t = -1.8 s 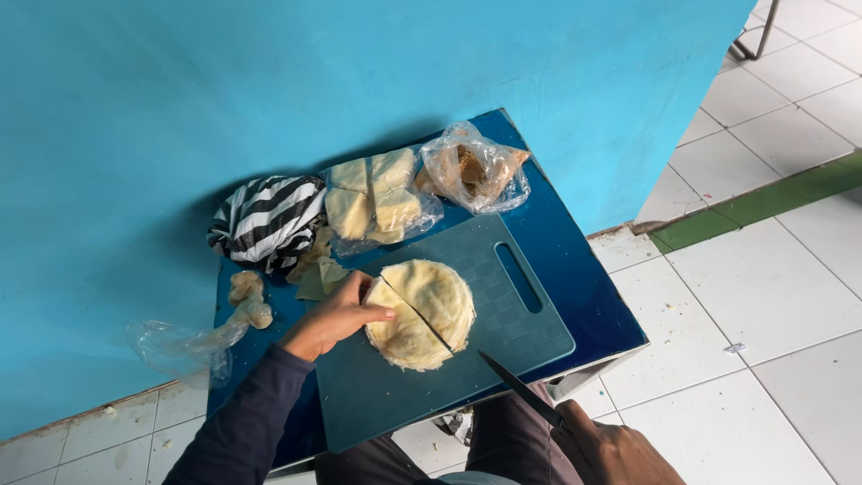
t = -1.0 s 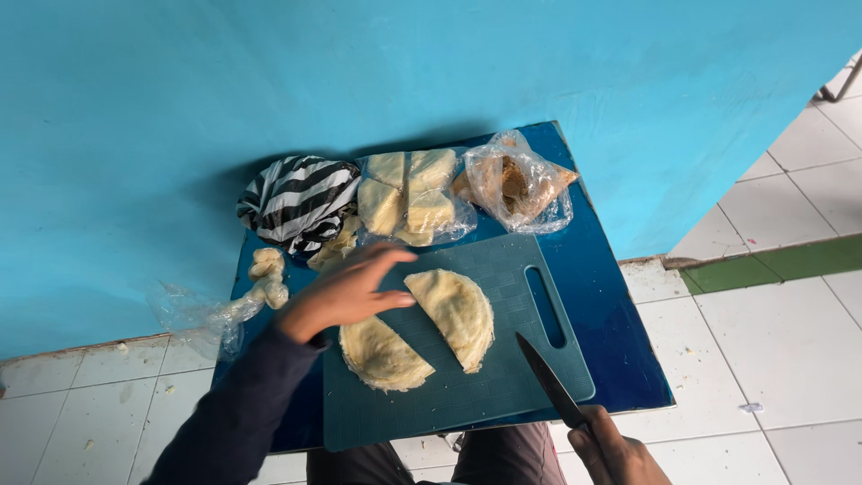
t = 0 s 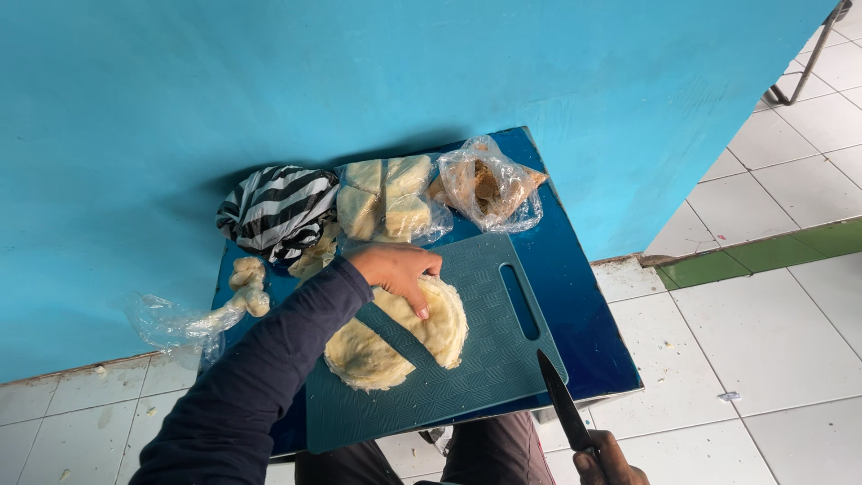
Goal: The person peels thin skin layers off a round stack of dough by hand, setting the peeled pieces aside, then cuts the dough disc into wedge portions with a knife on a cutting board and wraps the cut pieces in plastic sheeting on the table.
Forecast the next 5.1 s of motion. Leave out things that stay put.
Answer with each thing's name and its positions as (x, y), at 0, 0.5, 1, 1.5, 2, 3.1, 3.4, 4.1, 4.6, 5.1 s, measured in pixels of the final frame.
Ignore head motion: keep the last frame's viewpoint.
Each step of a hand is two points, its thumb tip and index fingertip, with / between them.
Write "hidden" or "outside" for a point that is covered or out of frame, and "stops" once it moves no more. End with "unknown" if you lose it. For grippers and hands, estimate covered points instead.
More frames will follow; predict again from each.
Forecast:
kitchen knife: (570, 422) (557, 418) (553, 402) (473, 312) (477, 310) (472, 316) (467, 309) (467, 315) (468, 318) (480, 335)
half-round stack of dough sheets: (434, 318) (438, 291) (449, 285) (458, 285) (462, 288) (473, 312) stops
left hand: (420, 319)/(429, 277) (445, 290)/(438, 263) (444, 290)/(425, 267) (441, 300)/(428, 262) (444, 310)/(437, 252) (436, 340)/(489, 289) stops
right hand: (576, 442)/(581, 436) (559, 439)/(566, 428) (560, 428)/(562, 417) (474, 334)/(490, 310) (482, 336)/(493, 328) (482, 343)/(494, 339) (482, 334)/(487, 323) (482, 341)/(490, 335) (482, 345)/(491, 340) (491, 364)/(500, 356)

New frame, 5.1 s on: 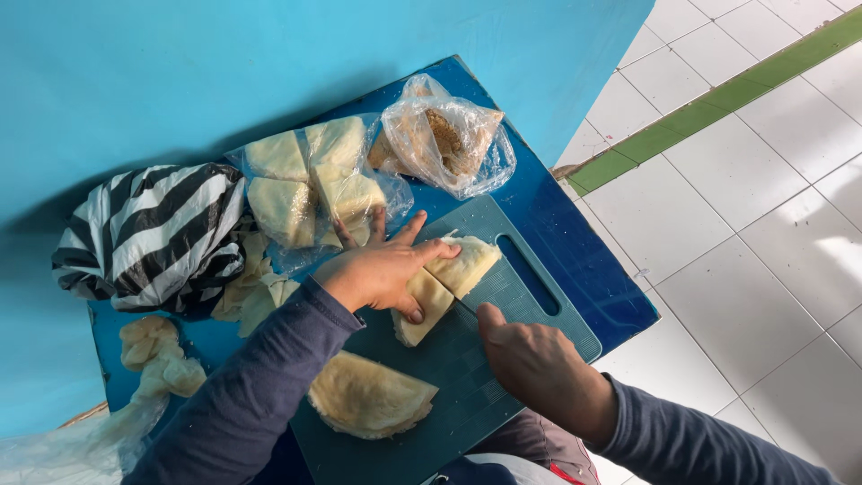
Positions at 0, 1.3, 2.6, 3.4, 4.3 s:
kitchen knife: (467, 309) (447, 284) (552, 225) stops
half-round stack of dough sheets: (443, 282) (434, 267) (419, 260) (447, 246) (450, 248)
left hand: (417, 324)/(455, 247) (411, 307)/(388, 263) (421, 282)/(384, 240) (458, 273)/(477, 240) (477, 273)/(453, 227)
right hand: (489, 337)/(495, 324) (467, 310)/(476, 296) (556, 239)/(567, 221) (539, 247)/(550, 223) (549, 252)/(560, 215)

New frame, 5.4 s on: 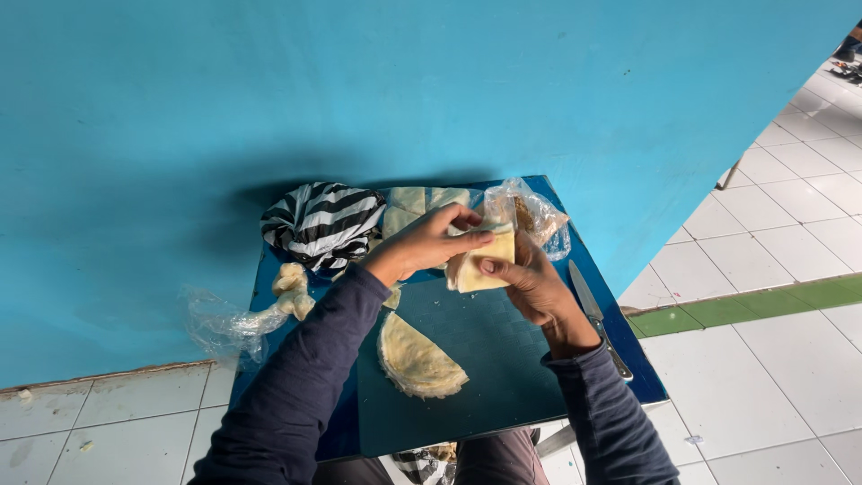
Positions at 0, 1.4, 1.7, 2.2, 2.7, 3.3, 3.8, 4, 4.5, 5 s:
half-round stack of dough sheets: (481, 259) (493, 272) (493, 278) (488, 298) (442, 291) (479, 313) (440, 249) (430, 263) (425, 260) (428, 243)
clear plastic bag of dough wedges: (422, 213) (432, 220) (429, 224) (426, 231) (427, 223) (427, 230) (423, 222) (425, 224) stops
left hand: (493, 236)/(482, 223) (441, 232)/(425, 208) (415, 239)/(411, 233) (415, 269)/(420, 264) (431, 228)/(435, 222) (426, 251)/(415, 244) (415, 231)/(411, 230) (427, 220)/(423, 219) (426, 264)/(425, 255) (439, 274)/(438, 267)
right hand: (485, 263)/(482, 226) (502, 261)/(493, 252) (505, 264)/(492, 255) (496, 282)/(475, 271) (446, 277)/(432, 240) (487, 303)/(463, 272) (445, 222)/(440, 218) (418, 250)/(431, 234) (403, 241)/(399, 241) (402, 234)/(399, 225)

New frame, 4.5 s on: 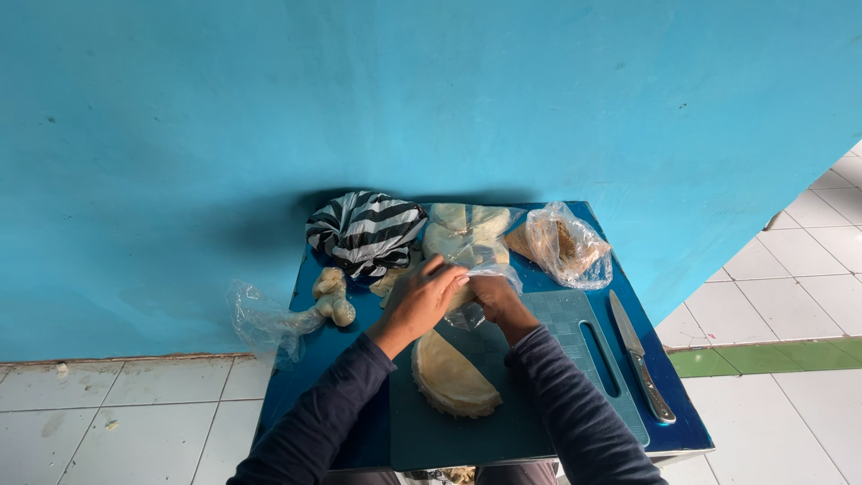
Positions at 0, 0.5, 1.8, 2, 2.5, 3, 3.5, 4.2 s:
half-round stack of dough sheets: (465, 276) (470, 259) (461, 273) stops
half-round stack of dough sheets: (451, 379) (451, 379) (451, 379) (451, 379) (450, 385) (453, 391) (454, 391) (504, 398)
clear plastic bag of dough wedges: (467, 247) (470, 245) (467, 255) (472, 265) stops
left hand: (466, 280)/(464, 271) (478, 292)/(477, 284) (489, 331)/(476, 302) (481, 337)/(471, 315) (452, 375)/(464, 350) (445, 397)/(458, 357) (445, 401)/(459, 352) (492, 403)/(482, 377)
right hand: (443, 255)/(438, 255) (443, 248)/(440, 240) (501, 342)/(495, 313) (497, 352)/(488, 321) (466, 390)/(477, 363) (461, 402)/(473, 376) (464, 411)/(476, 384) (593, 381)/(599, 349)

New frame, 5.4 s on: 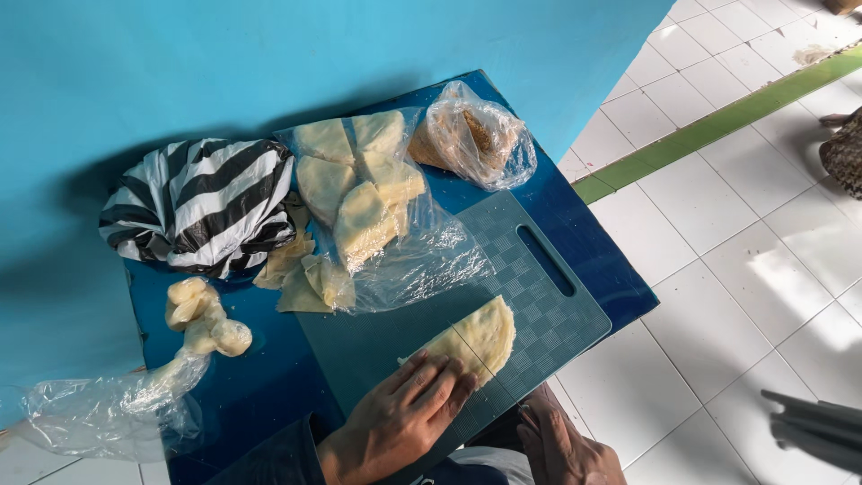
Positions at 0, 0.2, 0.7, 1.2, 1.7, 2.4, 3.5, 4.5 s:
kitchen knife: (505, 392) (505, 394) (509, 397) (517, 401) (520, 412) (519, 420) (504, 397) (615, 453)
half-round stack of dough sheets: (470, 349) (472, 348) (475, 350) (481, 354) (483, 364) (487, 371) (481, 359) (469, 347)
left hand: (447, 411)/(468, 376) (464, 424)/(473, 382) (456, 399)/(467, 363) (471, 412)/(470, 376) (458, 367)/(490, 345) (457, 384)/(503, 347) (456, 378)/(493, 329) (443, 365)/(477, 316)
right hand: (530, 429)/(536, 393) (530, 429)/(529, 393) (537, 440)/(537, 401) (549, 445)/(550, 421) (551, 465)/(552, 431) (531, 462)/(541, 440) (511, 432)/(523, 424) (635, 445)/(644, 429)

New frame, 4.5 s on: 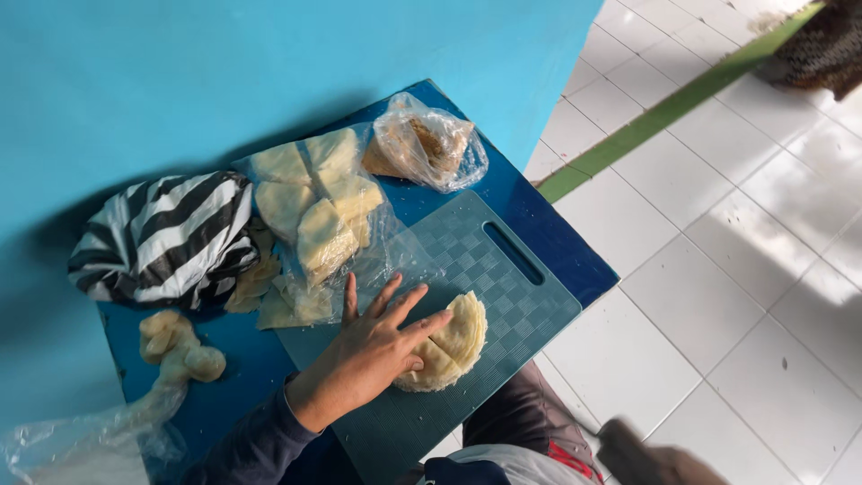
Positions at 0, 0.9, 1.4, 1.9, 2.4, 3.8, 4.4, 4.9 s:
kitchen knife: (590, 431) (530, 231) stops
half-round stack of dough sheets: (444, 346) (427, 344) (448, 342) (462, 338) (464, 358) (365, 238) (364, 249) hidden
clear plastic bag of dough wedges: (329, 218) (329, 218) (329, 218) (329, 218) (329, 218) (310, 196) stops
left hand: (420, 367)/(447, 315) (415, 374)/(392, 341) (444, 365)/(433, 331) (461, 356)/(445, 328) (471, 364)/(437, 337) (352, 210)/(344, 191) (361, 203)/(367, 182) (425, 221)/(419, 208)
right hand: (613, 421)/(621, 405) (476, 295)/(470, 260) (443, 320)/(449, 290) (463, 311)/(444, 301) (491, 339)/(455, 317) (349, 239)/(349, 208) (336, 254)/(330, 242) (327, 257)/(297, 213)

